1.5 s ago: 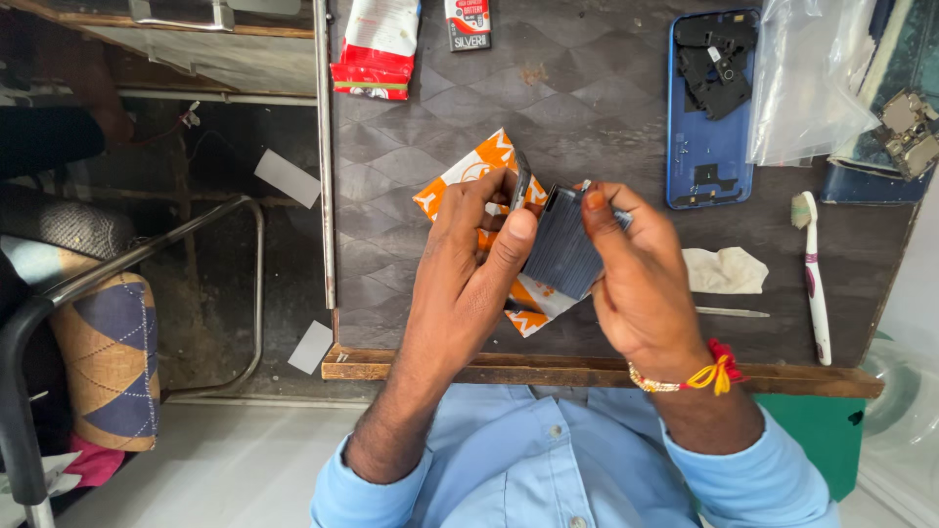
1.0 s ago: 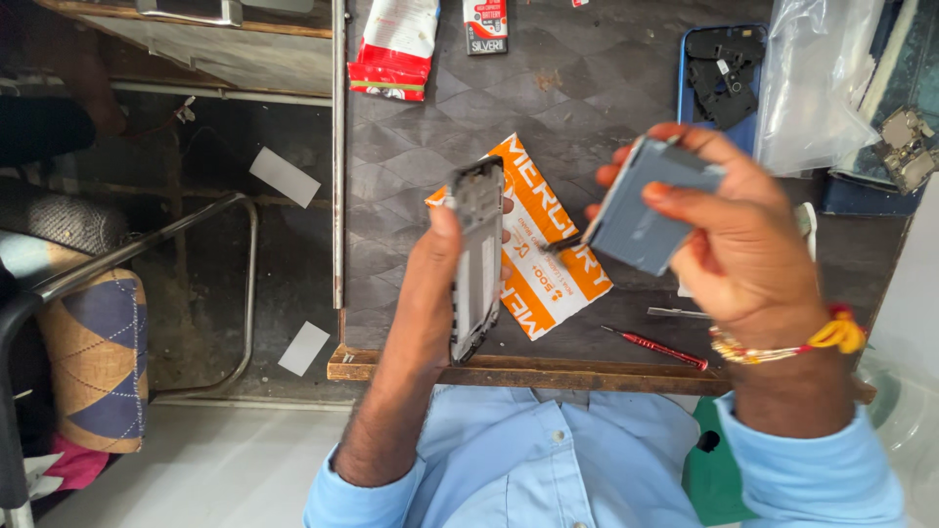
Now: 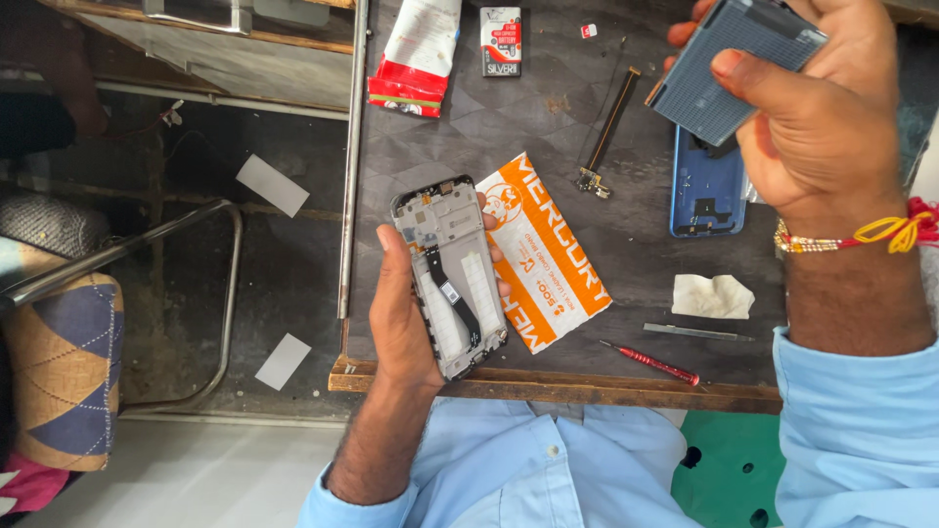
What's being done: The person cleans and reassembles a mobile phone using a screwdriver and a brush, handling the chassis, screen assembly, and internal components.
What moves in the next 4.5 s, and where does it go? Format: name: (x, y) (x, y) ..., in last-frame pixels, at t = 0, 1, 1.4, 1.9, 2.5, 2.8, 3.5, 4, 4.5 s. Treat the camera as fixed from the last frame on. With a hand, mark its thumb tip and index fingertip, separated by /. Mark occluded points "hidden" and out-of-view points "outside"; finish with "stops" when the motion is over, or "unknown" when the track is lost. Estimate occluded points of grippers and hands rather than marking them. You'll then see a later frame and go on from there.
grey phone chassis with screen assembly: (450, 276) (455, 277) (452, 278) (448, 277) (471, 270) (479, 262) (499, 255) (517, 248) (492, 213)
dark grey phone battery: (734, 66) (564, 83) (548, 92) stops
left hand: (375, 234)/(472, 212) (373, 231)/(474, 198) (370, 232)/(471, 200) (365, 231)/(467, 198) (376, 223)/(482, 187) (379, 214)/(492, 172) (416, 239)/(452, 179) (509, 267)/(447, 202) (543, 288)/(491, 220)
right hand: (714, 65)/(738, 8) (570, 113)/(532, 89) (526, 157)/(482, 123) (559, 152)/(476, 127) (545, 149)/(462, 125) (574, 156)/(497, 111) (628, 317)/(629, 286) (592, 212)/(611, 179) (595, 209)/(610, 200)

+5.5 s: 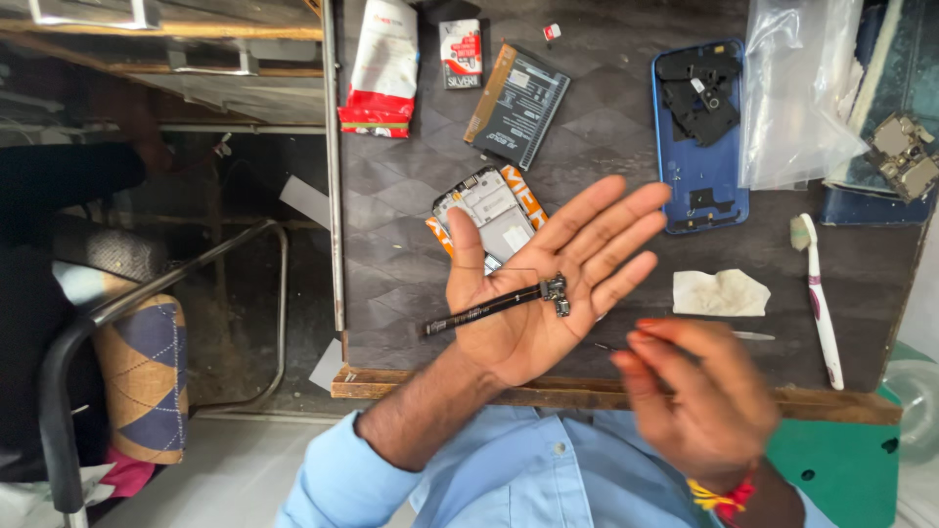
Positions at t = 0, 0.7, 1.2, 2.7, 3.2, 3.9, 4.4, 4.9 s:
black flex cable with small circuit board: (499, 304) (509, 254) (516, 265) (532, 254) (532, 253) (569, 212) (624, 112) (598, 136)
left hand: (442, 209)/(622, 181) (459, 145)/(643, 121) (478, 148)/(646, 136) (497, 156)/(648, 146) (498, 156)/(635, 151) (475, 149)/(600, 110) (200, 200)/(294, 64) (207, 194)/(313, 72)
right hand: (622, 350)/(644, 334) (659, 241)/(676, 230) (591, 297)/(642, 227) (584, 289)/(631, 213) (572, 291)/(617, 220) (615, 273)/(691, 215) (628, 193)/(694, 142) (595, 205)/(628, 160)

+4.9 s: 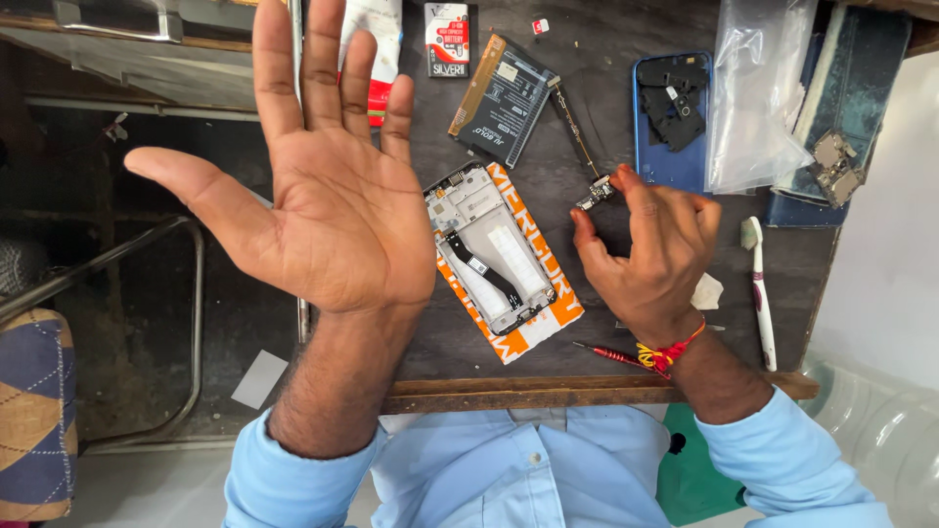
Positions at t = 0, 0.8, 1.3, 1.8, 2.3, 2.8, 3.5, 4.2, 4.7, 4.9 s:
grey phone chassis with screen assembly: (489, 249) (489, 249) (489, 249) (489, 249) (489, 249) (489, 249) (495, 268) (386, 246) (351, 257) (346, 263)
black flex cable with small circuit board: (578, 141) (582, 164) stops
white and purple toothbrush: (760, 292) (760, 292) (760, 292) (759, 297) (741, 282) (554, 306) (537, 291) (602, 318) (572, 335) (573, 343)
left hand: (153, 196)/(294, 50) (292, 137)/(335, 215) (395, 295)/(414, 325) (453, 335)/(459, 347) (437, 294)/(422, 261) (422, 234)/(414, 195) (391, 267)/(467, 220) (216, 257)/(426, 131) (196, 254)/(407, 112) (193, 267)/(407, 121)
right hand: (582, 212)/(623, 169) (693, 343)/(698, 338) (640, 377)/(647, 371) (791, 341)/(797, 333) (756, 333)/(780, 329) (556, 347)/(575, 305) (526, 327)/(537, 278) (639, 382)/(640, 336) (618, 414)/(586, 393) (618, 417)/(580, 395)

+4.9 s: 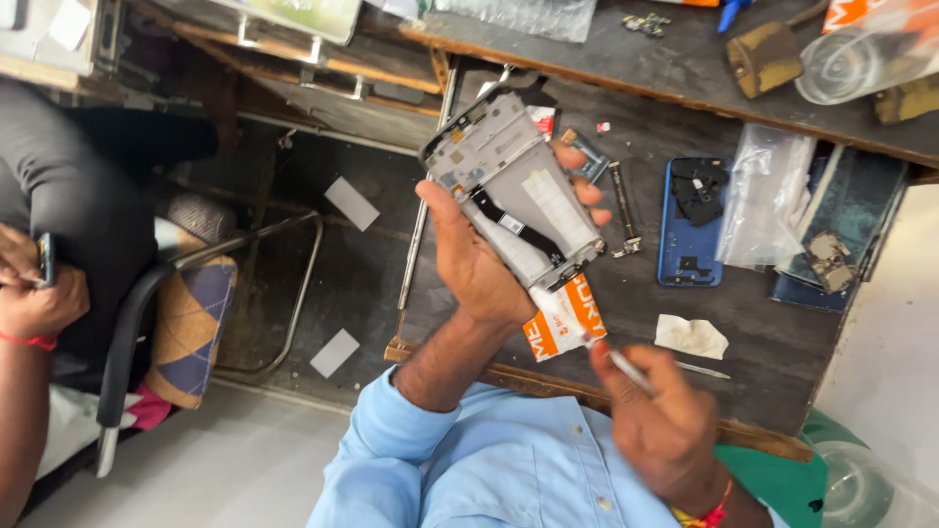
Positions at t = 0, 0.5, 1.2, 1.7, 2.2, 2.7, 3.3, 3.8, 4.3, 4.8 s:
grey phone chassis with screen assembly: (512, 188) (515, 198) (534, 199) (544, 188) (561, 198) (567, 204) (590, 227) (622, 259) (615, 287) (608, 281)
white and purple toothbrush: (599, 343) (633, 322) (645, 327) (611, 345) (602, 334) (612, 345) (622, 305) (702, 351) (760, 305) (756, 303)
left hand: (413, 196)/(536, 145) (423, 187)/(543, 142) (439, 174)/(569, 126) (444, 168)/(588, 137) (460, 173)/(597, 143) (491, 192)/(595, 154) (536, 264)/(587, 163) (596, 354)/(634, 212) (588, 365)/(640, 231) (578, 366)/(638, 240)
right hand: (624, 376)/(600, 341) (649, 360)/(638, 328) (646, 374)/(632, 346) (635, 377)/(622, 352) (622, 378)/(616, 349) (633, 377)/(617, 345) (643, 345)/(628, 314) (732, 352)/(722, 342) (742, 342)/(751, 344) (764, 346)/(763, 333)

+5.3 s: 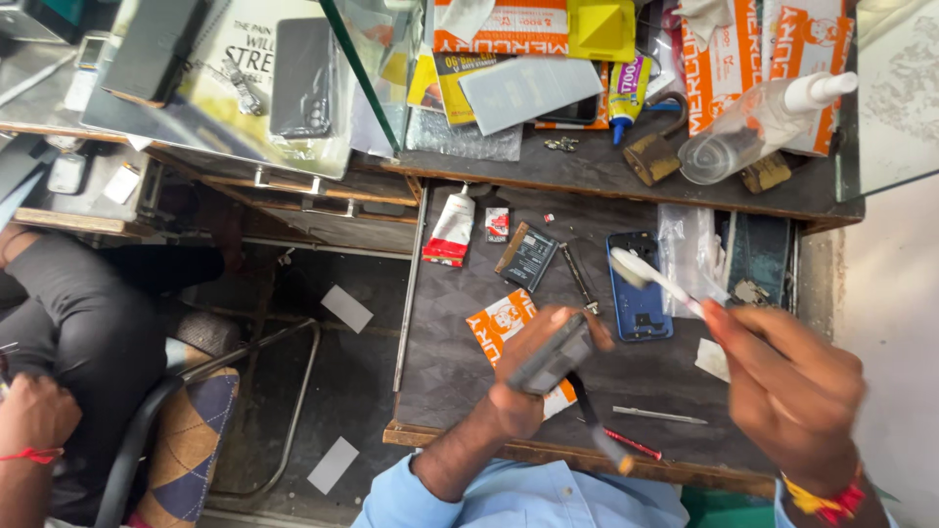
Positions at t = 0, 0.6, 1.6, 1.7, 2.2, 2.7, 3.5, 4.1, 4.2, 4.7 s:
grey phone chassis with screen assembly: (555, 355) (545, 369) (564, 374) (565, 375) (579, 385) (549, 373) (535, 349) (528, 334) (526, 332) (518, 317)
white and purple toothbrush: (691, 302) (646, 354) (721, 372) (727, 375) (700, 369) (735, 374) (676, 353) (597, 348) (592, 345) (598, 375)
left hand: (487, 389)/(561, 306) (469, 320)/(581, 337) (495, 331)/(599, 319) (496, 333)/(600, 321) (515, 342)/(621, 359) (479, 325)/(578, 318) (460, 310)/(556, 292) (461, 294)/(540, 270) (455, 290)/(549, 294) (453, 285)/(550, 289)
right hand: (731, 334)/(717, 304) (691, 396)/(662, 354) (779, 416)/(747, 373) (779, 418)/(751, 373) (777, 422)/(725, 370) (771, 413)/(752, 388) (723, 408)/(699, 364) (633, 415)/(614, 364) (631, 415)/(613, 366) (629, 431)/(610, 381)

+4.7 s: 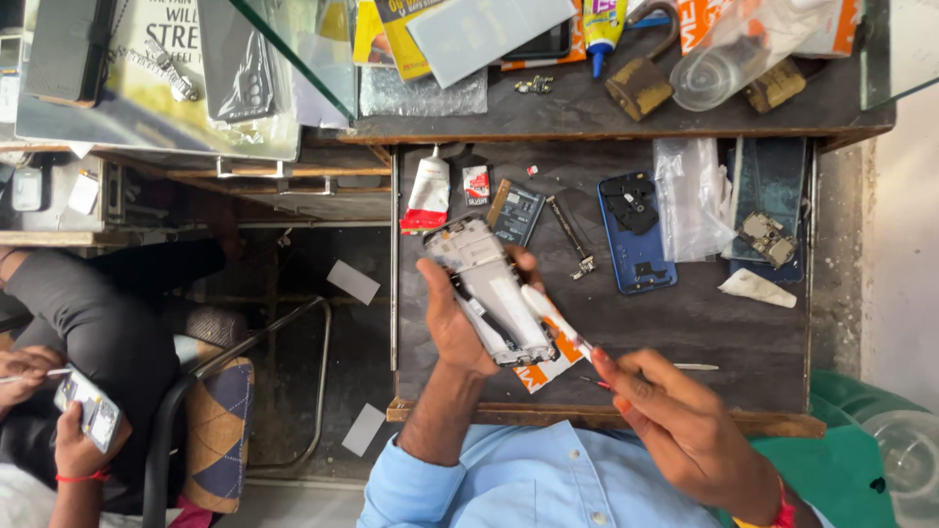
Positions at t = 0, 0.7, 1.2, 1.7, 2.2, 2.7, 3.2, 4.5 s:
grey phone chassis with screen assembly: (490, 290) (485, 271) (436, 256) (430, 260) (470, 279) (495, 309) (448, 282) (445, 241)
white and purple toothbrush: (581, 345) (575, 323) (577, 332) (576, 334) (576, 307) (583, 281) (562, 298) (552, 318)
left hand: (417, 263)/(523, 256) (404, 249)/(506, 249) (353, 233)/(448, 218) (327, 232)/(431, 201) (371, 241)/(473, 184) (405, 257)/(542, 210) (353, 246)/(485, 199) (365, 242)/(423, 184)
right hand: (618, 400)/(593, 352) (619, 392)/(593, 341) (629, 391)/(601, 348) (623, 385)/(596, 344) (611, 367)/(593, 312) (627, 361)/(610, 302) (621, 349)/(599, 296) (576, 365)/(560, 355)

